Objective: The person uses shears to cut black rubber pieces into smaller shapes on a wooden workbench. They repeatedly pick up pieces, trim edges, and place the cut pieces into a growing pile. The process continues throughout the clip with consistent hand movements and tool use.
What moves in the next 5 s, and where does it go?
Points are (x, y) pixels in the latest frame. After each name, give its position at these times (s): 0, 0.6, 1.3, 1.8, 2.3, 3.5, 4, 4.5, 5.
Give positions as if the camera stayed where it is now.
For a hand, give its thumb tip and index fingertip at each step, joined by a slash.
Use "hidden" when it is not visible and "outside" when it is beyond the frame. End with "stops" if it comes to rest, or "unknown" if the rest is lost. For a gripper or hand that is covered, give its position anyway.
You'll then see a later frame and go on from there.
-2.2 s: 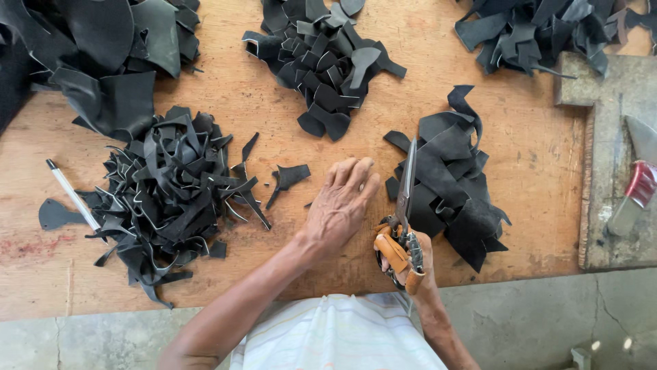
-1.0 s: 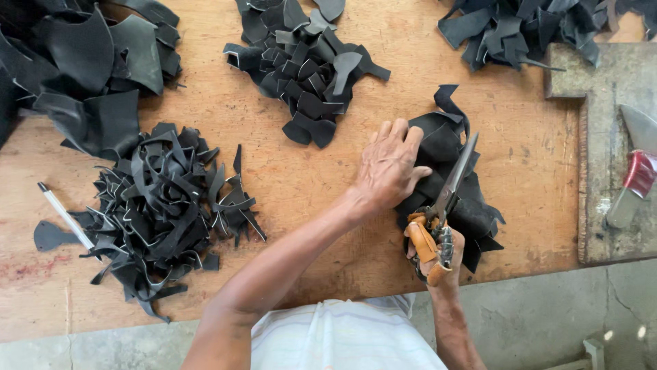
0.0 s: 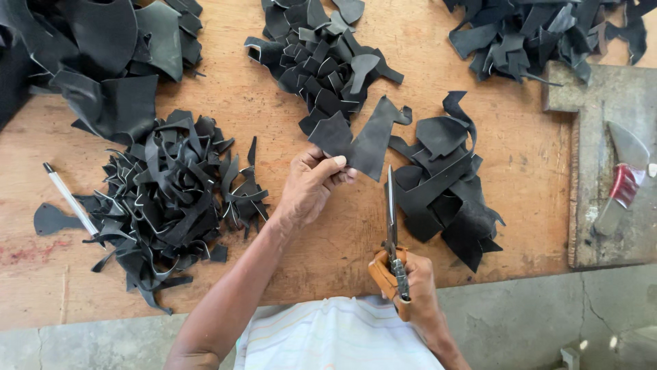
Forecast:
large shears with orange-wrapped handles: (393, 247) (404, 235) (407, 230) (408, 236) (408, 247) (403, 237) (399, 228) (401, 221) (400, 218)
angular black rubber piece: (361, 146) (367, 157) (369, 150) (362, 153) (352, 161) (364, 192) (366, 177) (373, 171) (375, 170)
left hand: (341, 156)/(342, 156) (345, 157)/(348, 157) (354, 159)/(353, 147) (345, 154)/(346, 137) (345, 151)/(338, 130) (371, 182)/(375, 153) (372, 182)/(385, 175) (379, 167)/(385, 175) (381, 168)/(384, 177)
right hand: (379, 271)/(375, 265) (399, 263)/(386, 259) (395, 257)/(390, 258) (395, 254)/(391, 258) (406, 274)/(396, 274) (407, 263)/(391, 261) (389, 251)/(382, 251) (380, 246)/(378, 232) (381, 246)/(382, 234)

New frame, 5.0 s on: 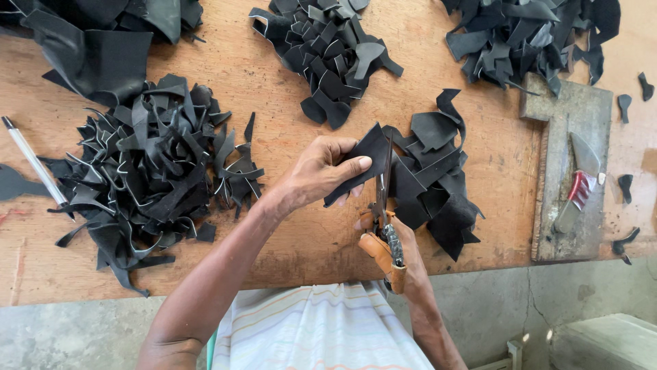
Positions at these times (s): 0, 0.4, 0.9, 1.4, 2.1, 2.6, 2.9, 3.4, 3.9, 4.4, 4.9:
angular black rubber piece: (363, 163) (365, 163) (365, 161) (362, 159) (362, 160) (363, 161) (361, 163) (356, 167) (358, 171) (352, 175) (348, 181)
left hand: (370, 161)/(371, 171) (371, 161)/(372, 172) (367, 158)/(374, 170) (366, 157)/(371, 169) (368, 159)/(375, 169) (369, 158)/(369, 172) (366, 161)/(366, 174) (363, 158)/(365, 171) (365, 162)/(369, 174) (362, 164)/(361, 180) (361, 172)/(358, 188)
right hand: (363, 239)/(363, 227) (361, 238)/(362, 228) (367, 233)/(364, 220) (368, 235)/(366, 232) (365, 234)/(366, 231) (374, 245)/(370, 242) (374, 243)/(370, 244) (365, 245)/(365, 246) (363, 231)/(365, 229) (375, 238)/(368, 236) (372, 249)/(373, 249)

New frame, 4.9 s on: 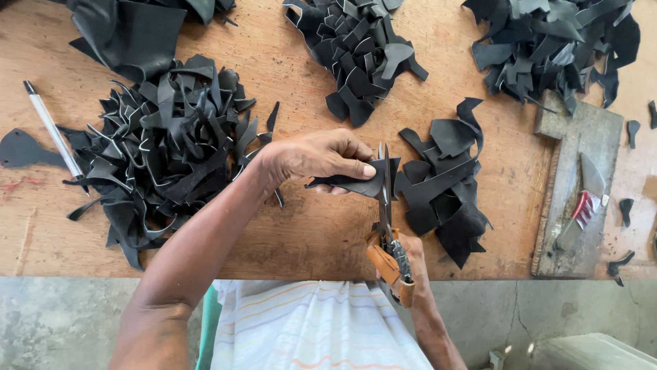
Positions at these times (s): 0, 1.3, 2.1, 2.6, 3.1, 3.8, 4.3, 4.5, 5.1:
large shears with orange-wrapped handles: (386, 224) (384, 228) (396, 219) (381, 216) (383, 212) stops
angular black rubber piece: (360, 181) (344, 190) (363, 131) (367, 127) (369, 127) stops
paddle-shaped black rubber piece: hidden (388, 179) (376, 187) stops
left hand: (375, 174)/(370, 189) (362, 186)/(365, 192) (350, 140)/(352, 128) (366, 147)/(365, 128) (371, 152)/(365, 131) (375, 150)/(367, 131) stops
right hand: (373, 251)/(374, 252) (370, 248)/(371, 249) (378, 240)/(374, 231) (363, 241)/(362, 239) (360, 236)/(367, 232) (361, 234)/(366, 228) (360, 231)/(369, 235) (360, 231)/(374, 239) (362, 233)/(364, 231)

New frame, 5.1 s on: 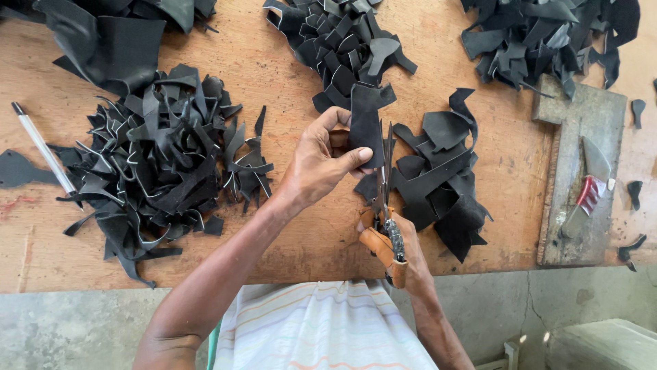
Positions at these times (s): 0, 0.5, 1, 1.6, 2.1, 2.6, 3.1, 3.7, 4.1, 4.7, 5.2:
angular black rubber piece: (366, 124) (370, 125) (371, 125) (378, 128) (380, 128) (382, 129) (385, 131) (387, 135) (387, 139) (387, 144) (382, 145)
left hand: (371, 151)/(362, 131) (370, 152)/(360, 131) (370, 152)/(368, 129) (375, 156)/(364, 138) (371, 153)/(366, 136) (372, 153)/(368, 136) (372, 149)/(370, 139) (374, 149)/(368, 140) (375, 150)/(368, 140) (377, 157)/(370, 149) (375, 158)/(367, 153)
right hand: (362, 231)/(364, 229) (365, 232)/(373, 237) (361, 232)/(370, 236) (363, 232)/(367, 228) (369, 230)/(372, 233) (370, 233)/(379, 237) (373, 236)/(378, 238) (364, 232)/(366, 227) (370, 236)/(375, 228) (372, 237)/(374, 227) (371, 234)/(368, 211)

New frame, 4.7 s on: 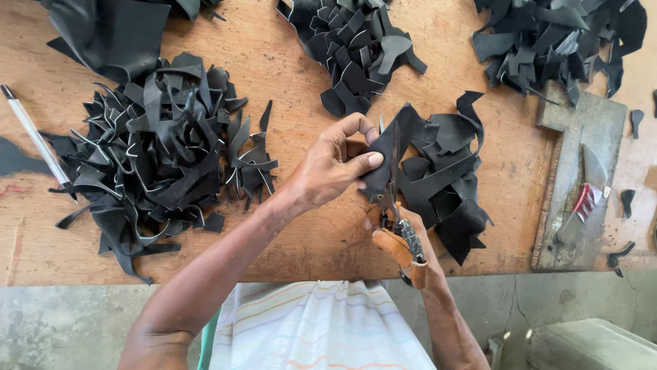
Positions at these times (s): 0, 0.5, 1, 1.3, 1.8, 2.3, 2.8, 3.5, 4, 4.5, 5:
large shears with orange-wrapped handles: (390, 203) (386, 204) (385, 207) (384, 209) (382, 207) (380, 209) (385, 210) (387, 205) (384, 210) (373, 205) (351, 215)
angular black rubber piece: (391, 143) (386, 143) (385, 145) (385, 147) (383, 146) (380, 155) (385, 171) (375, 157) (369, 158) (356, 165) (292, 145)
thin black rubber trimming: hidden hidden hidden hidden hidden hidden hidden hidden hidden (396, 167) (333, 167)
left hand: (381, 156)/(374, 147) (378, 156)/(370, 150) (374, 159)/(370, 153) (374, 161)/(371, 155) (382, 148)/(389, 143) (377, 157)/(384, 163) (384, 174)/(388, 179) (382, 154)/(382, 159) (378, 156)/(381, 162) (365, 175)/(364, 168) (300, 143)/(302, 145)
right hand: (371, 236)/(373, 226) (369, 232)/(367, 209) (373, 233)/(364, 228) (371, 235)/(363, 232) (360, 229)/(360, 226) (358, 231)/(357, 224) (361, 223)/(361, 216) (365, 232)/(366, 221) (372, 236)/(364, 228) (355, 232)/(351, 227) (361, 228)/(341, 243)

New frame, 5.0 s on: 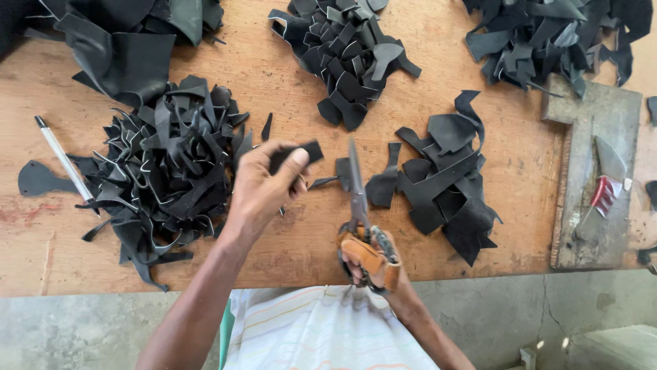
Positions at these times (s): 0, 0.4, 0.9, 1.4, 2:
large shears with orange-wrapped handles: (360, 221) (409, 206) (396, 215) (376, 225) (379, 217)
angular black rubber piece: (298, 156) (367, 180) (278, 151) (334, 139) (356, 140)
thin black rubber trimming: (338, 175) (330, 175) hidden hidden (268, 162)
left hand: (305, 154)/(308, 155) (377, 174)/(380, 171) (278, 150)/(272, 142) (337, 146)/(342, 133) (358, 153)/(358, 135)
right hand: (370, 233)/(352, 249) (413, 225)/(389, 237) (390, 234)/(377, 232) (362, 256)/(363, 247) (360, 244)/(363, 239)

